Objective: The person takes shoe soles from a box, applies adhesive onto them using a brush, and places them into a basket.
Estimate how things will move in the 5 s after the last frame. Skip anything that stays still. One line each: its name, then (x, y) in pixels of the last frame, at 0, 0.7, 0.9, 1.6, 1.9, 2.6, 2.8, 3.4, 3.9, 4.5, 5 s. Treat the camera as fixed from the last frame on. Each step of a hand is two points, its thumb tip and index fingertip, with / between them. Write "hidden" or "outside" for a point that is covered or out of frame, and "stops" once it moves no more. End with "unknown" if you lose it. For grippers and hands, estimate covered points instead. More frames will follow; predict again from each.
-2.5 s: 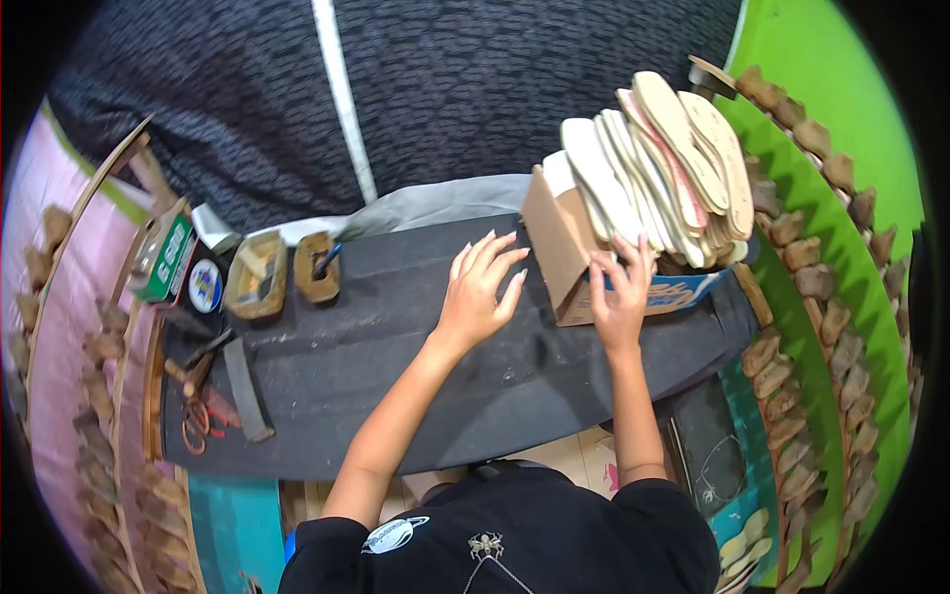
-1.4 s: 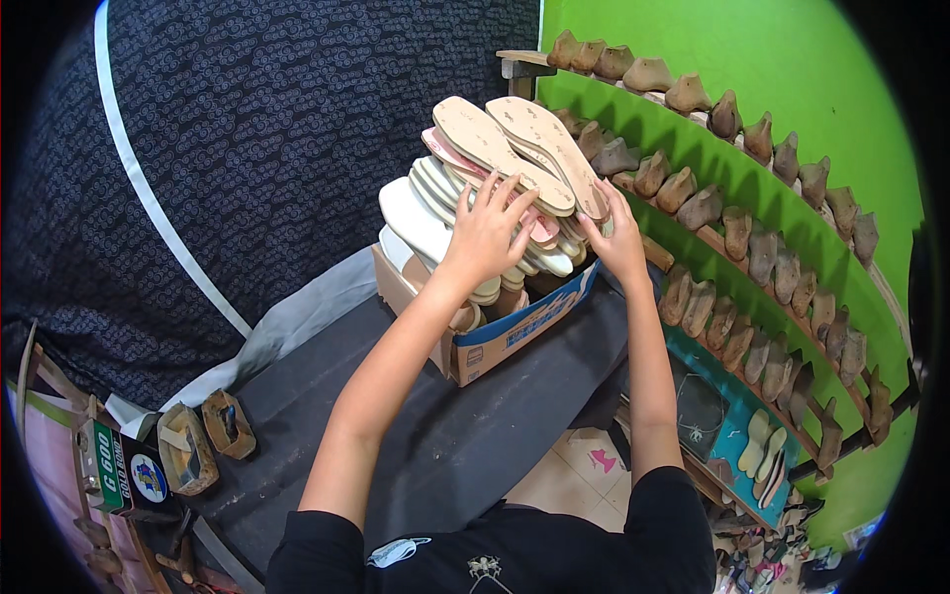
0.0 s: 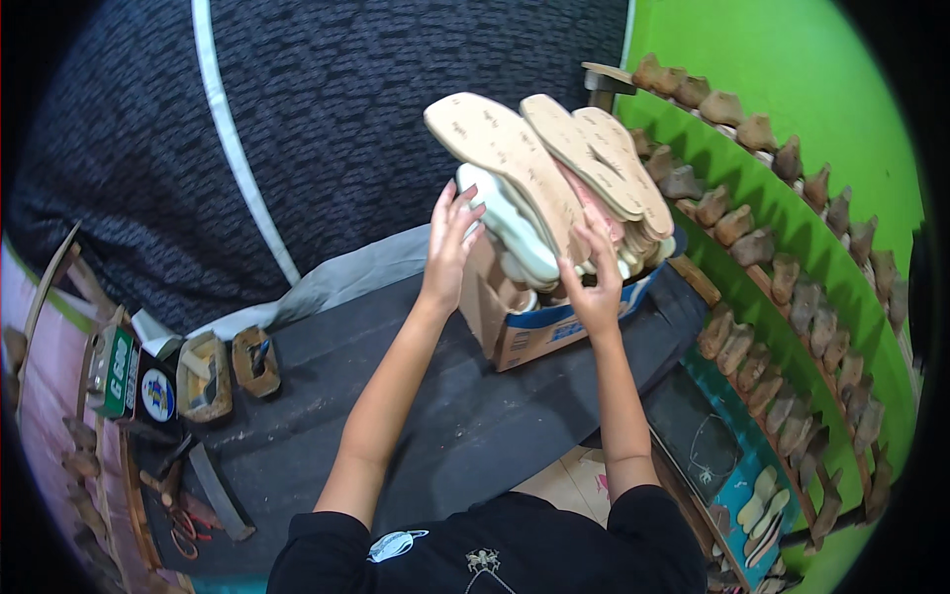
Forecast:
tan shoe sole: (517, 168) (329, 422) (325, 429) (332, 432) (330, 430) (330, 431) (328, 432) (320, 429) stops
blue-handled glue brush: (257, 358) (257, 358) (257, 358) (262, 355) (255, 353) (266, 363) (272, 415) (278, 454) (277, 457) (283, 457) (284, 452)
left hand: (458, 206)/(456, 186) (250, 426)/(271, 425) (267, 439)/(279, 438) stops
right hand: (564, 258)/(579, 228) (405, 422)/(374, 399) (393, 427)/(362, 405) (267, 355)/(268, 343) (264, 347)/(267, 340) (300, 329)/(294, 333) (304, 386)/(300, 387) (307, 445)/(302, 435) (304, 450)/(300, 441) (311, 444)/(308, 439) (311, 440)/(307, 436)

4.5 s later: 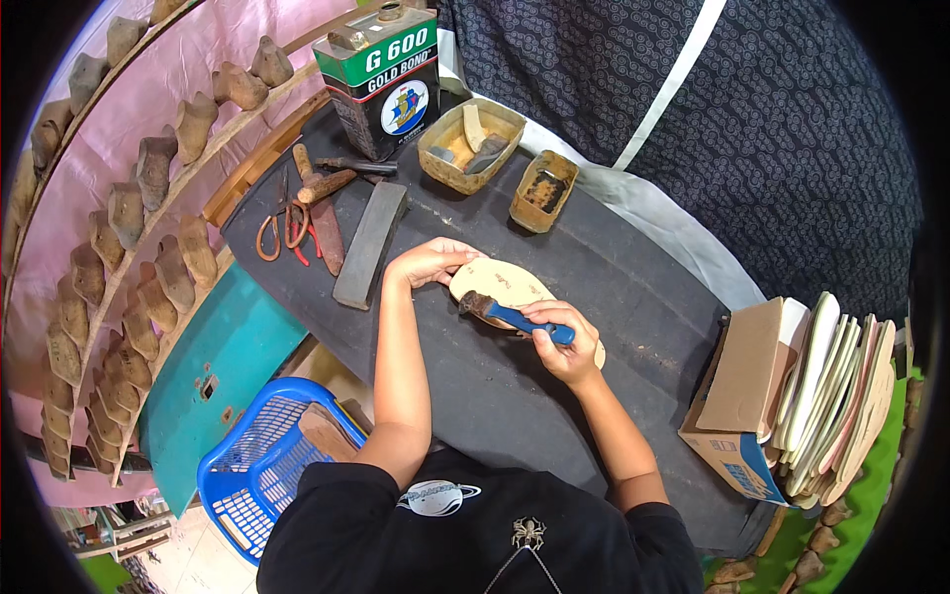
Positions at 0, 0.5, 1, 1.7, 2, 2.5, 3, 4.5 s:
blue-handled glue brush: (515, 318) (518, 315) (532, 312) (557, 327) (583, 318) (580, 321) (560, 321) (530, 302)
right hand: (538, 327)/(539, 319) (541, 323)/(542, 316) (560, 318)/(556, 312) (585, 322)/(579, 322) (618, 305)/(607, 306) (600, 309)/(597, 312) (576, 316)/(578, 316) (546, 314)/(548, 305)

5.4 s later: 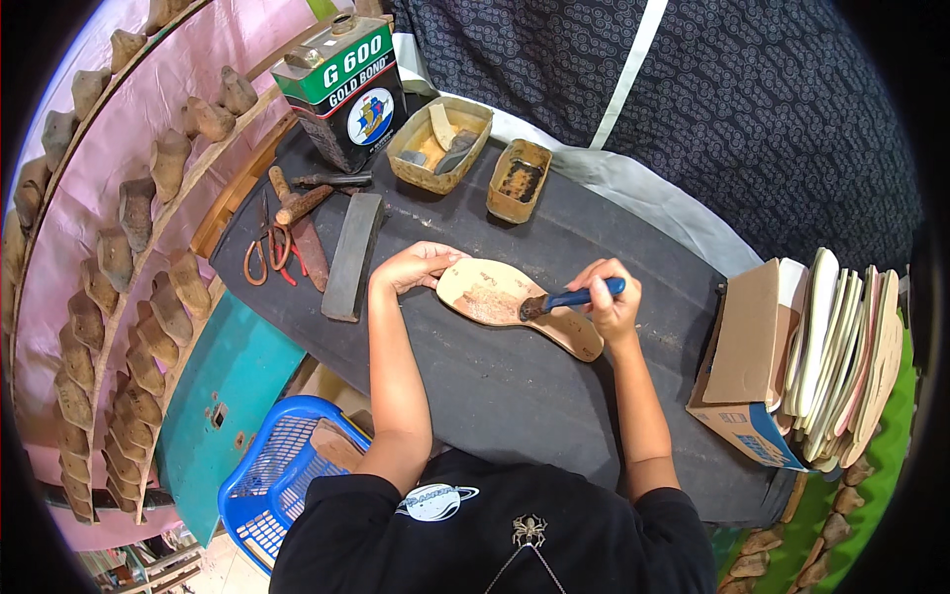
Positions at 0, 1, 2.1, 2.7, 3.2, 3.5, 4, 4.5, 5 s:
blue-handled glue brush: (572, 297) (543, 186) (541, 309) (548, 306) (551, 284) (592, 321) (559, 288) (561, 277) (595, 328)
right hand: (591, 277)/(588, 284) (554, 180)/(554, 178) (562, 317)/(562, 307) (570, 311)/(570, 306) (582, 282)/(576, 282) (620, 301)/(613, 312) (588, 272)/(581, 280) (590, 269)/(584, 273) (629, 310)/(618, 320)

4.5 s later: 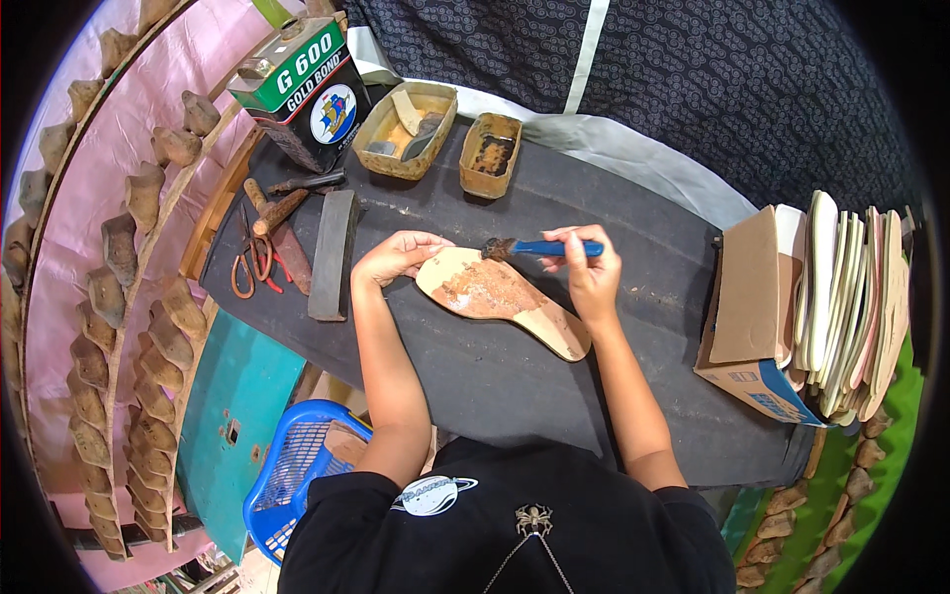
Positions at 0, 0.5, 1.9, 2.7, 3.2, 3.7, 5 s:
blue-handled glue brush: (542, 248) (583, 297) (553, 339) (583, 370) (559, 328) (603, 348) (589, 323)
right hand: (571, 235)/(565, 241) (616, 274)/(607, 286) (548, 335)/(565, 340) (586, 366)/(598, 370) (559, 317)/(572, 321) (606, 327)/(620, 338) (585, 300)/(601, 313)

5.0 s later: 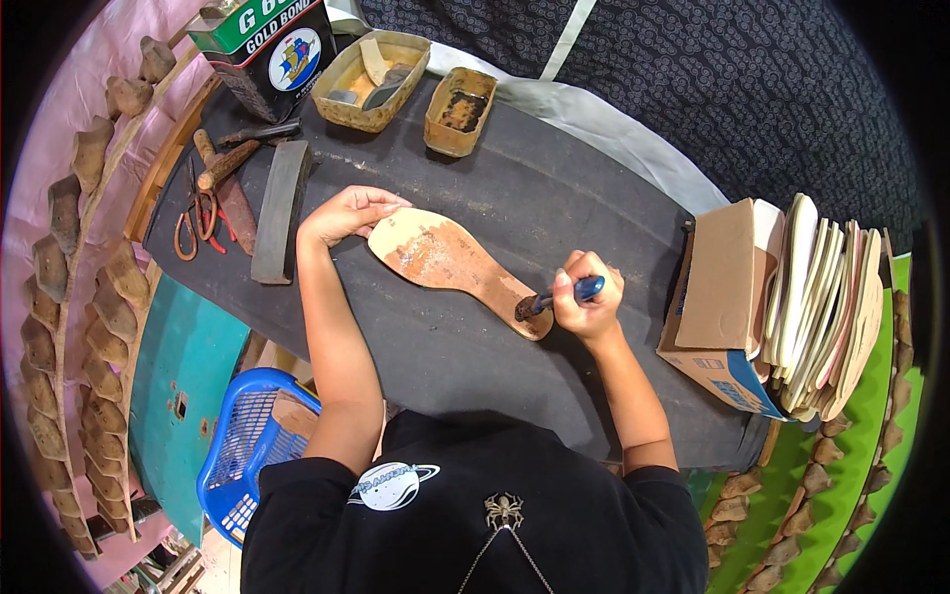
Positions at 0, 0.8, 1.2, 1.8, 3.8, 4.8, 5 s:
tan shoe sole: (460, 264) (459, 265) (461, 264) (458, 263) (439, 240) stops
blue-handled glue brush: (558, 297) (565, 281) (578, 279) (592, 299) (573, 284) (557, 323) (572, 327)
left hand: (396, 210)/(407, 210) (398, 207)/(408, 208) (398, 207)/(409, 209) (395, 207)/(406, 207) (372, 185)/(382, 184) stops
right hand: (555, 272)/(571, 287) (575, 250)/(582, 266) (582, 241)/(594, 258) (597, 269)/(607, 284) (599, 280)/(597, 276) (585, 340)/(585, 329) (601, 337)/(599, 330)

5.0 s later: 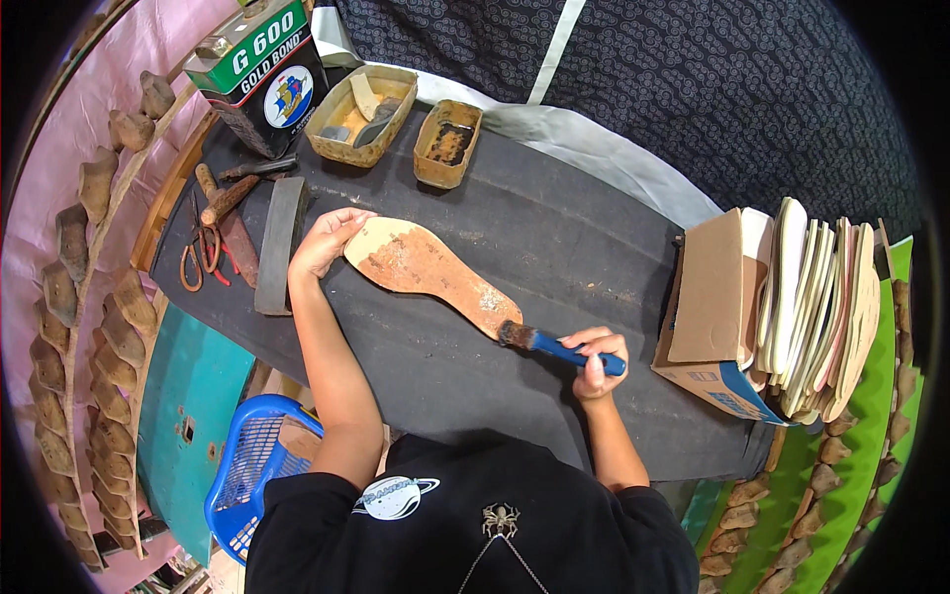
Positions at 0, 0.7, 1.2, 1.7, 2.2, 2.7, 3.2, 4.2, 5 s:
tan shoe sole: (433, 270) (435, 272) (433, 273) (433, 269) (432, 265) (433, 261) (431, 262) (418, 244) (270, 436)
blue-handled glue brush: (561, 349) (553, 347) (568, 342) (584, 322) (504, 156) (468, 147) stops
right hand: (589, 357)/(588, 351) (587, 351)/(581, 343) (606, 342)/(594, 337) (628, 320)/(617, 315) (537, 163)/(532, 156) (475, 144)/(479, 139) (493, 170)/(524, 141) (471, 319)/(494, 251) (329, 471)/(308, 422)

